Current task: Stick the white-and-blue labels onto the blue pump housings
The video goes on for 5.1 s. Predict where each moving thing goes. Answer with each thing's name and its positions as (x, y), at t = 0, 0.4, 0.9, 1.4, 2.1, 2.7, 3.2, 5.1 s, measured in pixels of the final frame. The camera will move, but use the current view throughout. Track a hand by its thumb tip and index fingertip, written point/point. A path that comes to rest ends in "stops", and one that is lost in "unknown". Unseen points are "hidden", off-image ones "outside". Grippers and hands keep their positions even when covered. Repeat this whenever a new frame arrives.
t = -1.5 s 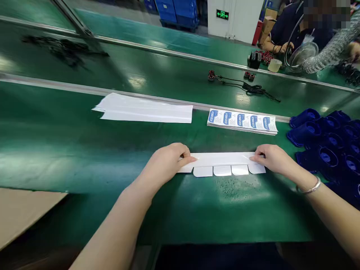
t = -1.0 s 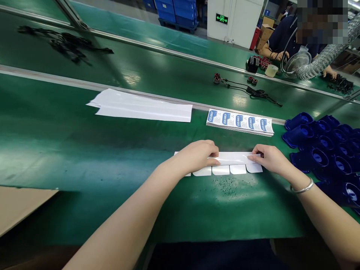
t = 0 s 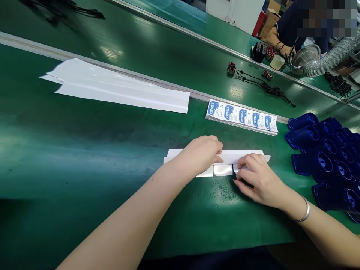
white backing strip of labels: (223, 161) (224, 160) (228, 160) (238, 147) (244, 156) (261, 159) (238, 148) (194, 133)
white-and-blue label: hidden hidden hidden hidden (205, 148) (208, 148) (242, 189) (287, 142)
white-and-blue label: hidden hidden hidden hidden (228, 152) (225, 157) (226, 144) hidden
left hand: (220, 160)/(216, 160) (221, 160)/(216, 161) (225, 156)/(218, 161) (204, 149)/(206, 110) (215, 146)/(215, 118) (219, 144)/(215, 119) (213, 130)/(209, 119) (211, 129)/(214, 121)
right hand: (237, 180)/(240, 182) (258, 168)/(254, 164) (260, 159)/(256, 138) (271, 153)/(265, 132) (286, 107)/(277, 121) (216, 140)/(218, 142) (264, 189)/(255, 196) (305, 152)/(286, 139)

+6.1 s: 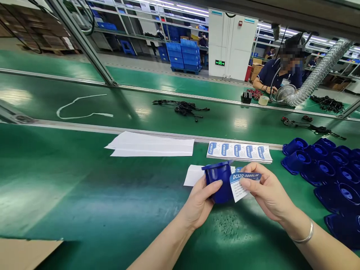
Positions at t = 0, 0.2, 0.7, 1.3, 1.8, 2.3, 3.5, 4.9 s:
white-and-blue label: (243, 184) (241, 185) (243, 182) (239, 184) (239, 183) (239, 183) (240, 183) (232, 182)
left hand: (223, 181)/(226, 167) (222, 178)/(223, 161) (222, 177)/(221, 162) (224, 180)/(219, 164) (225, 180)/(221, 165) (225, 180)/(221, 164) (232, 185)/(222, 163) (221, 177)/(214, 164)
right hand: (242, 183)/(246, 177) (238, 184)/(244, 179) (237, 184)/(241, 179) (233, 184)/(238, 180) (232, 184)/(236, 178) (232, 183)/(235, 177) (233, 184)/(236, 177) (239, 176)/(241, 171)

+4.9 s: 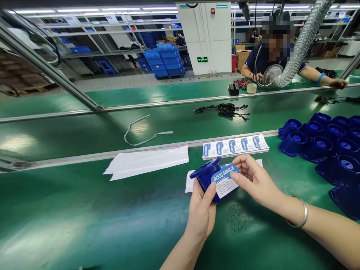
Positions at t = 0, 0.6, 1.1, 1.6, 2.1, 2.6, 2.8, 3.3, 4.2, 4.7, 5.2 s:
white-and-blue label: (226, 181) (226, 188) (222, 197) (224, 190) (231, 187) (231, 183) (231, 181) (227, 188) (224, 190) (224, 194) (226, 187)
blue pump housing: (214, 180) (218, 183) (218, 189) (227, 186) (232, 186) (233, 183) (233, 181) (229, 187) (227, 186) (227, 190) (229, 184)
left hand: (214, 179)/(208, 166) (212, 186)/(214, 175) (203, 193)/(213, 183) (216, 176)/(235, 180) (221, 176)/(233, 173) (232, 188)/(228, 172) (240, 200)/(225, 169) (221, 175)/(229, 171) (217, 176)/(225, 170) (226, 183)/(227, 172) (240, 195)/(228, 171)
right hand: (230, 175)/(233, 168) (235, 176)/(249, 188) (232, 183)/(243, 192) (240, 167)/(231, 158) (238, 166)/(232, 160) (237, 163)/(236, 158) (238, 161)/(235, 159) (233, 176)/(232, 162) (235, 183)/(229, 166) (241, 190)/(229, 171) (241, 179)/(232, 165)

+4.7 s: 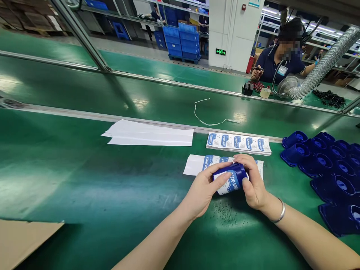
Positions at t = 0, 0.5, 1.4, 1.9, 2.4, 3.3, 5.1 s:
white-and-blue label: (227, 182) (230, 178) (228, 178) (220, 189) (223, 180) (235, 184) (110, 150)
blue pump housing: (231, 179) (234, 176) (232, 176) (224, 185) (226, 178) (238, 183) (103, 161)
left hand: (231, 173)/(232, 163) (239, 188)/(231, 163) (238, 186)/(229, 163) (231, 171)/(230, 168) (238, 186)/(232, 168) (241, 189)/(237, 170) (120, 148)/(58, 151)
right hand: (245, 182)/(237, 162) (247, 173)/(240, 158) (246, 172)/(238, 157) (235, 187)/(229, 166) (238, 172)/(231, 161) (233, 167)/(230, 160) (221, 188)/(215, 185)

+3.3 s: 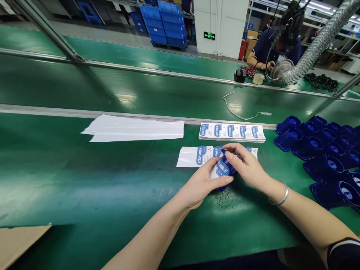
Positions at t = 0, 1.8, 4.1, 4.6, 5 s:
white-and-blue label: (221, 170) (78, 147) (79, 152) (72, 152) (65, 151)
blue pump housing: (224, 170) (71, 159) (76, 159) (67, 159) (57, 160)
white-and-blue label: (204, 155) (204, 155) (273, 141) (236, 117) (261, 109)
blue pump housing: hidden hidden (278, 183) (243, 174) (260, 167)
left hand: (234, 176)/(230, 159) (99, 145)/(22, 152) (83, 148)/(32, 146) unknown
right hand: (225, 155)/(223, 149) (214, 177)/(208, 175) (278, 170)/(285, 145) (239, 157)/(250, 124) (258, 147)/(277, 115)

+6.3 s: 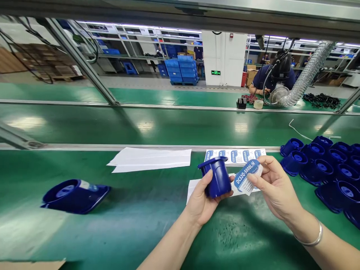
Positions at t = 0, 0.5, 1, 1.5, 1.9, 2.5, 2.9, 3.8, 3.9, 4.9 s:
white-and-blue label: (248, 177) (241, 186) stops
blue pump housing: (215, 177) (217, 185) (218, 182) (220, 184) stops
left hand: (214, 168)/(222, 171) (217, 177)/(221, 169) (223, 181)/(225, 173) stops
right hand: (249, 178)/(256, 163) (240, 186)/(247, 182) (236, 190)/(242, 184) (233, 190)/(239, 184) stops

